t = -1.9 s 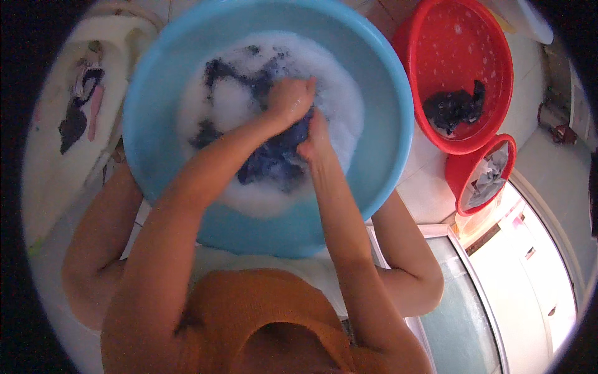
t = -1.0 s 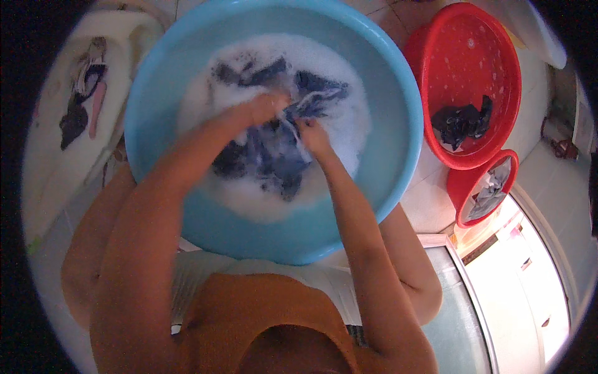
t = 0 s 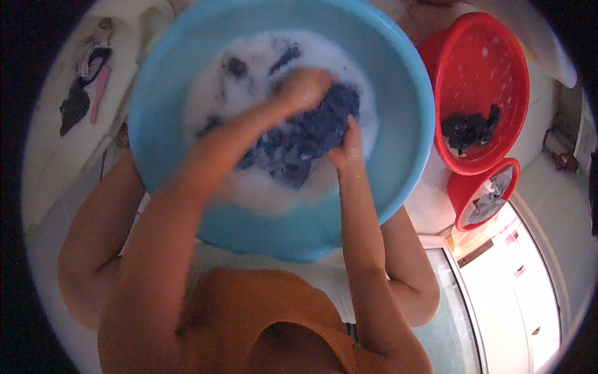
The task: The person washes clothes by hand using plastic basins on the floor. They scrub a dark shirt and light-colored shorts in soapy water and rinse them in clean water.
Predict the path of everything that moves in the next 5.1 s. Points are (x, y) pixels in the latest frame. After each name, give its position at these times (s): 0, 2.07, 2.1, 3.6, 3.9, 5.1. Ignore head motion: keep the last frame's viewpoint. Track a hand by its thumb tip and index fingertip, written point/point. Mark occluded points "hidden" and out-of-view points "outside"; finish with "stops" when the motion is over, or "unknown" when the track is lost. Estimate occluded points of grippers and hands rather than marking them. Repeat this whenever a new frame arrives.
dark blue garment: (301, 133) (296, 118) (308, 111) (307, 100) (315, 110) (309, 106)
left hand: (333, 93)/(327, 93) (295, 93)/(290, 85) (307, 104)/(300, 97) (278, 85)/(269, 79) (308, 140)/(294, 129) (332, 166)/(328, 160)
right hand: (349, 112)/(333, 104) (312, 115)/(304, 111) (312, 113)/(305, 108) (309, 133)/(309, 131) (302, 118)/(290, 116) (300, 203)/(295, 209)

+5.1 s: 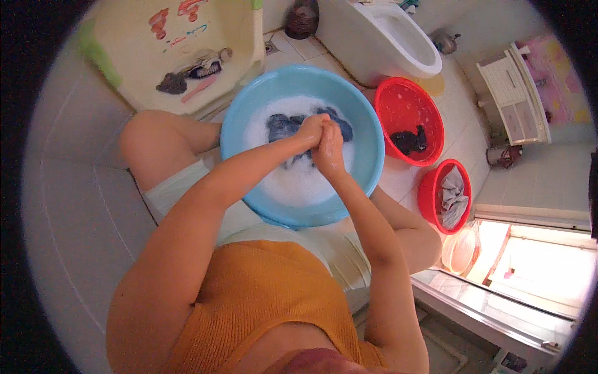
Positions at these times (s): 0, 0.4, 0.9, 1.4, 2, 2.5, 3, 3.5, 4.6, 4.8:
blue plastic basin: (302, 147) (302, 147) (312, 146) (310, 137) (305, 125) (302, 133) (300, 131) (298, 130) stops
small beige cloth: (217, 58) (217, 58) (217, 58) (217, 58) (217, 58) (230, 63) (263, 65) (282, 147) (288, 161) (279, 165)
left hand: (328, 133)/(325, 134) (345, 141)/(347, 136) (254, 110)/(255, 96) (263, 92)/(253, 82) (264, 77)/(253, 73) (223, 65)/(217, 63) (257, 58)/(257, 60) (236, 71)/(237, 63) (269, 173)/(286, 168) (267, 175)/(281, 177)
right hand: (312, 141)/(315, 125) (334, 140)/(333, 120) (379, 160)/(387, 158) (373, 153)/(381, 158) (371, 147)/(380, 152) (369, 146)/(379, 150) (363, 141)/(375, 147) (361, 140)/(371, 148) (358, 138)/(369, 145) (357, 136)/(368, 146)

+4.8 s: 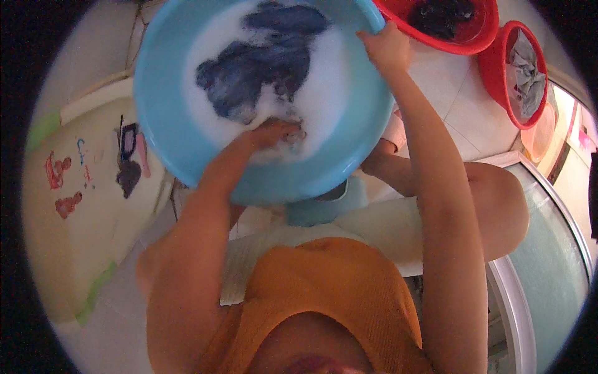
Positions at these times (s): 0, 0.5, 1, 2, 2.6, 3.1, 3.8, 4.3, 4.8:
blue plastic basin: (264, 86) (268, 84) (267, 85) (267, 66) (263, 64) (255, 64) (280, 76) (269, 64) (267, 57)
small beige cloth: (290, 134) (283, 115) (279, 133) (277, 124) stops
light blue plastic stool: (325, 204) (325, 204) (325, 204) (325, 204) (325, 204) (325, 204) (325, 204) (334, 197) (365, 180)
left hand: (287, 143)/(301, 130) (283, 133)/(290, 124) (267, 141)/(271, 132) (225, 144)/(218, 121) (179, 121)/(149, 122) (180, 109)/(167, 99) (344, 123)/(328, 114) (335, 149)/(330, 129) (329, 142)/(328, 122)
right hand: (357, 34)/(383, 34) (360, 37)/(380, 35) (354, 33)/(376, 31) (369, 41)/(385, 34) (370, 79)/(378, 74) (352, 80)/(365, 75) (341, 124)/(340, 124) (331, 199)/(330, 185) (377, 172)/(383, 165)

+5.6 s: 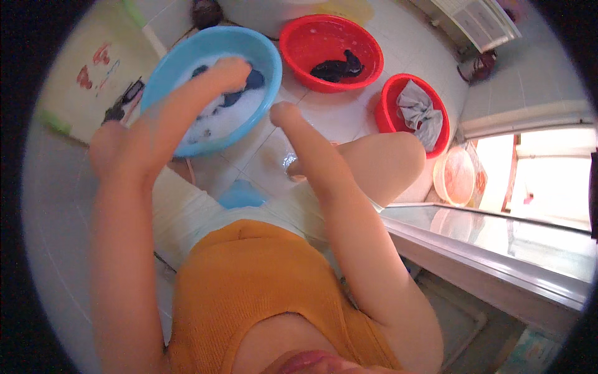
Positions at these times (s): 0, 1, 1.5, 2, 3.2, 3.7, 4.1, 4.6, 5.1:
blue plastic basin: (211, 92) (220, 94) (206, 105) (213, 94) (220, 94) (216, 89) stops
large red plastic basin: (331, 53) (331, 53) (331, 53) (331, 53) (337, 72) (328, 69) stops
black shirt: (337, 68) (337, 68) (337, 68) (337, 68) (337, 68) (329, 87) (308, 96) (332, 70) (329, 63)
light blue plastic stool: (242, 195) (268, 196) (282, 196) (292, 178) stops
left hand: (237, 83)/(237, 81) (206, 150)/(202, 150) (181, 166)/(183, 165) (206, 150)/(207, 150) (205, 153)/(201, 151) (322, 73)/(330, 66) (321, 89)/(322, 88) (321, 75)/(323, 73) (310, 47)/(306, 47)
right hand: (274, 119)/(273, 117) (316, 153)/(319, 155) (280, 184)/(280, 188) (343, 111)/(341, 114) (320, 104)/(319, 105) (333, 85)/(353, 93) (317, 87)/(316, 89) (354, 61)/(349, 58) (383, 73)/(367, 72)

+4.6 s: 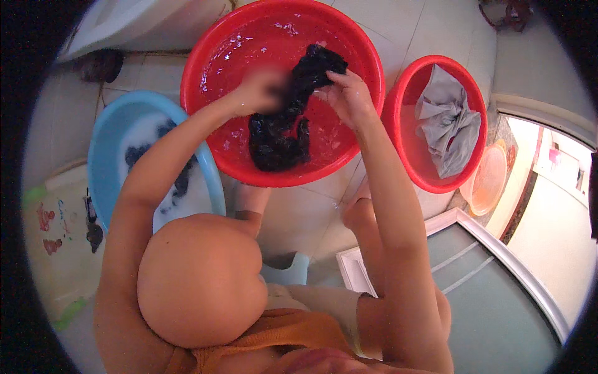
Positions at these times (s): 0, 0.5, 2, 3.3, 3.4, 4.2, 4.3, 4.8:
black shirt: (290, 110) (279, 98) (286, 98) (290, 80) (292, 80) (297, 102) (291, 112) (353, 176)
left hand: (276, 105)/(277, 94) (234, 69)/(227, 73) (263, 89)/(263, 68) (244, 73)/(242, 67) (248, 67)/(245, 57) (239, 74)/(241, 65) (238, 53)/(249, 38) unknown
right hand: (327, 72)/(315, 61) (385, 70)/(356, 68) (300, 99)/(305, 100) (268, 117)/(268, 88) (241, 119)/(255, 95) (344, 95)/(347, 81) (369, 85)/(371, 67) (558, 242)/(576, 214)

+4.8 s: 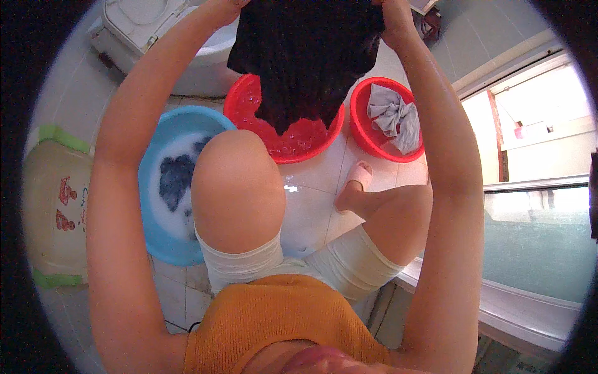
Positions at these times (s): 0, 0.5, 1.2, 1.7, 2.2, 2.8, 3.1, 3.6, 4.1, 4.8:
black shirt: (304, 56) (286, 99) (270, 141) (282, 128) (278, 111) (272, 140) (284, 125) (279, 143) (278, 125) (279, 144)
left hand: outside (246, 75)/(245, 78) (264, 121)/(267, 121) (280, 112)/(271, 104) (250, 93)/(239, 90) (267, 108)/(265, 113) (310, 112)/(307, 110) (277, 116)/(270, 116) (259, 111)/(255, 114) (277, 112)/(277, 109)
right hand: outside (297, 57)/(296, 54) (277, 160)/(286, 162) (281, 139)/(283, 128) (305, 111)/(308, 109) (274, 112)/(282, 112) (296, 108)/(283, 108) (279, 112)/(284, 114) (289, 95)/(289, 93) (279, 116)/(283, 114)

